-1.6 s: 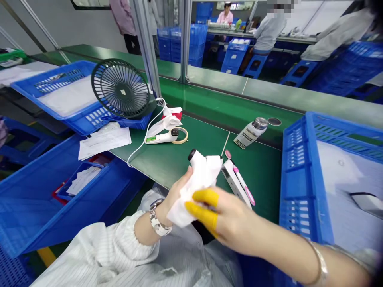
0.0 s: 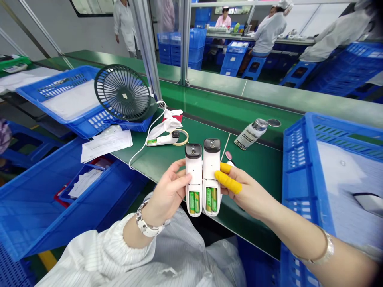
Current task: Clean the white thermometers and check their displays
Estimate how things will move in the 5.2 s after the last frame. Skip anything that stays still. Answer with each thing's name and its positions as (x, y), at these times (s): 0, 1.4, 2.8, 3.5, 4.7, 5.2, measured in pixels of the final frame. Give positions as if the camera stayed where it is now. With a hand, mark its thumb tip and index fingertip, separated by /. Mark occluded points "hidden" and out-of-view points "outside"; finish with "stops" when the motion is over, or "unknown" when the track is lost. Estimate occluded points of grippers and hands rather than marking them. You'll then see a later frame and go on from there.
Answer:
white thermometer with black tip: (194, 180) (196, 184) (184, 191) (188, 197) (184, 202) (189, 210)
white thermometer with black tip: (212, 178) (214, 182) (199, 187) (204, 194) (202, 199) (207, 210)
white wiping cloth: hidden hidden (214, 182) (264, 124) (231, 137) (202, 177)
left hand: (193, 172)/(192, 159) (196, 181)/(191, 164) (201, 180)/(199, 161) (205, 182)/(204, 164) (204, 182)/(202, 164) (207, 186)/(211, 167)
right hand: (213, 172)/(201, 168) (206, 183)/(200, 170) (209, 202)/(200, 180) (279, 126)/(282, 114) (235, 136)/(233, 131) (208, 187)/(200, 186)

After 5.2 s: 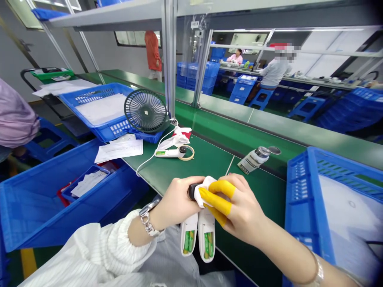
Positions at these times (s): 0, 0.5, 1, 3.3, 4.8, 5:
white thermometer with black tip: (190, 222) (187, 216) (184, 216) (191, 204) (190, 231) (190, 233)
white thermometer with black tip: (206, 224) (203, 217) (199, 216) (205, 208) (209, 235) (210, 239)
white wiping cloth: (205, 191) (208, 187) (206, 191) (209, 187) (221, 198) (228, 189)
left hand: (209, 201)/(214, 184) (206, 197)/(208, 181) (202, 200)/(207, 183) (209, 210)/(208, 175) (213, 221)/(209, 185) (215, 223)/(208, 183)
right hand: (209, 201)/(202, 199) (215, 194)/(208, 190) (211, 196)/(206, 193) (215, 201)/(212, 194) (221, 199)/(216, 198) (229, 192)/(224, 182)

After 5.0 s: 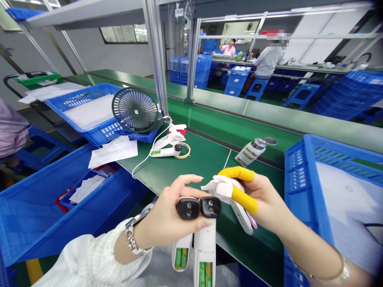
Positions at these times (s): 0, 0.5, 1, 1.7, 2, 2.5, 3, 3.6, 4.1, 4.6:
white thermometer with black tip: (184, 238) (181, 232) (180, 230) (184, 225) (187, 218) (187, 210) (190, 209) (190, 215) stops
white thermometer with black tip: (205, 242) (201, 234) (199, 231) (203, 227) (204, 220) (200, 210) (202, 207) (202, 214) stops
white wiping cloth: (221, 187) (214, 200) (215, 202) (221, 189) (265, 139) (259, 143) (260, 145) (240, 157) (204, 178) (207, 179)
left hand: (210, 224)/(201, 182) (206, 214)/(196, 178) (204, 214)/(196, 181) (207, 209)/(199, 180) (205, 205)/(205, 189) (196, 184)/(193, 177) (200, 190)/(197, 181) (200, 196)/(200, 187) stops
right hand: (223, 190)/(217, 180) (223, 204)/(209, 204) (222, 207)/(211, 208) (229, 193)/(217, 191) (267, 143)/(262, 136) (264, 143)/(261, 141) (260, 146)/(261, 143) (242, 155)/(236, 150) (219, 179)/(209, 176) (218, 179)/(209, 176)

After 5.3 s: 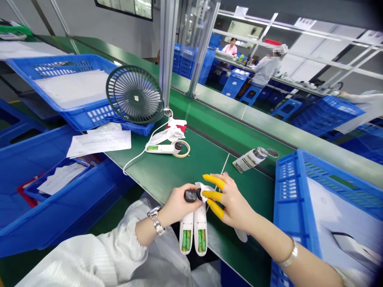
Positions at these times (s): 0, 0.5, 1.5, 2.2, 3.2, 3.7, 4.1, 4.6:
left hand: (201, 203)/(200, 192) (203, 204)/(202, 193) (203, 204)/(202, 193) (201, 203)/(199, 192) (200, 202)/(201, 194) (200, 201)/(201, 193) (200, 203)/(201, 193) (197, 201)/(195, 179)
right hand: (210, 199)/(202, 195) (208, 191)/(204, 191) (210, 201)/(203, 198) (210, 210)/(203, 201) (210, 207)/(202, 194) (215, 196)/(207, 196) (208, 204)/(204, 208) (211, 201)/(196, 194)

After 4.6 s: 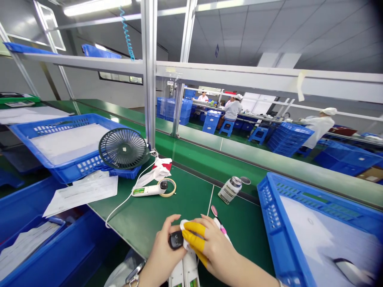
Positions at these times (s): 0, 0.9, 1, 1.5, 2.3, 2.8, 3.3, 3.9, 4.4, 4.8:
white thermometer with black tip: (176, 269) (180, 275) (180, 275) (178, 275) (176, 270) (174, 264) (177, 269) (181, 270) (180, 278) (172, 268)
white thermometer with black tip: (190, 268) (194, 275) (193, 275) (191, 274) (190, 266) (191, 261) (193, 267) (198, 270) (196, 275) (188, 264)
white wiping cloth: (186, 234) (200, 259) (200, 259) (199, 254) (200, 243) (195, 233) (192, 238) (193, 233) (202, 253) (202, 238)
left hand: (183, 246)/(180, 219) (189, 250)/(186, 221) (189, 250)/(186, 221) (188, 250)/(186, 221) (188, 245)/(181, 218) (189, 240)/(177, 216) (188, 247)/(184, 222) (188, 245)/(187, 219) (195, 249)/(193, 224) (186, 242)/(176, 216)
right hand: (194, 243)/(179, 237) (196, 238)/(190, 236) (196, 239)/(192, 239) (199, 235)/(193, 234) (198, 229)/(192, 226) (200, 237)/(190, 235) (195, 242)/(187, 241) (196, 239)/(190, 235) (196, 231)/(192, 235) (211, 217)/(203, 214)

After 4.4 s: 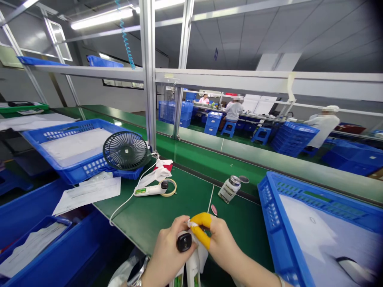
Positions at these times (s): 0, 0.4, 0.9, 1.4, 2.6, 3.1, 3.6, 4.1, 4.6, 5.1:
white thermometer with black tip: (179, 269) (171, 259) (165, 273) (165, 271) hidden hidden (159, 243) (162, 252) (161, 255) (161, 260)
white thermometer with black tip: (193, 266) (186, 255) (186, 271) (183, 266) hidden hidden (181, 247) (182, 251) (180, 252) (180, 256)
white wiping cloth: (199, 246) (201, 233) (202, 235) (201, 237) stops
left hand: (193, 242)/(192, 219) (184, 236)/(176, 212) (180, 243)/(167, 211) (180, 239)/(167, 212) unknown
right hand: (194, 225)/(190, 230) (209, 213)/(202, 211) (210, 215)/(202, 210) (210, 217)/(201, 213) (212, 221)/(215, 229) (213, 221)/(216, 229) (213, 221)/(218, 231) (211, 217)/(215, 230) (211, 219)/(211, 230) (208, 214)/(209, 226)

